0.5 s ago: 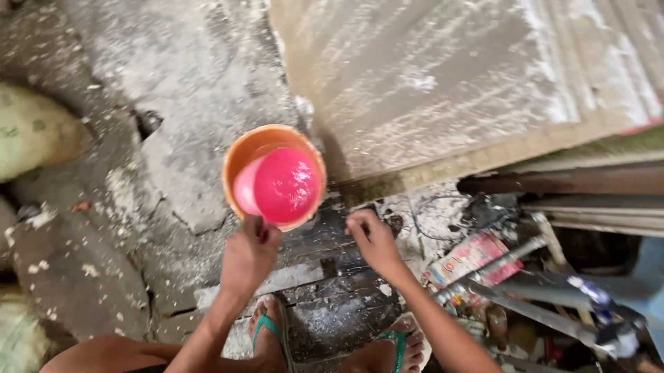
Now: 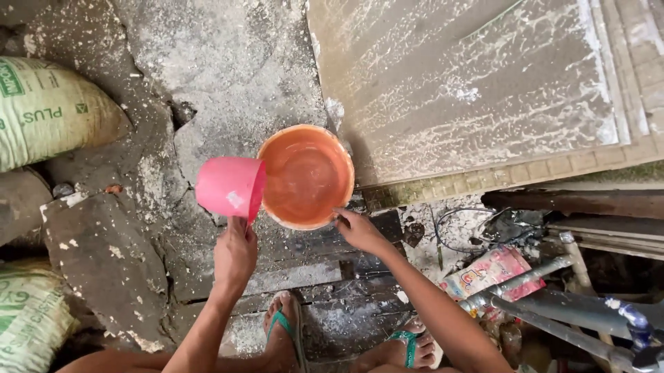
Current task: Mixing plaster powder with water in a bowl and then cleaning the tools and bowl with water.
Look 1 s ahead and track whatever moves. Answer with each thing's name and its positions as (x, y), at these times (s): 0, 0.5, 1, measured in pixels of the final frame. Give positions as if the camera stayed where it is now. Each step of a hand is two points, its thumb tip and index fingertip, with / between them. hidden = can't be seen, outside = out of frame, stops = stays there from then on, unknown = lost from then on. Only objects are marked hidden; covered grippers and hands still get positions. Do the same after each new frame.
pink plastic water dipper: (230, 189) (282, 148) outside
left hand: (252, 232)/(248, 229) (269, 200)/(277, 174) outside
right hand: (333, 225)/(328, 213) (377, 208)/(371, 195) (527, 243)/(513, 215)

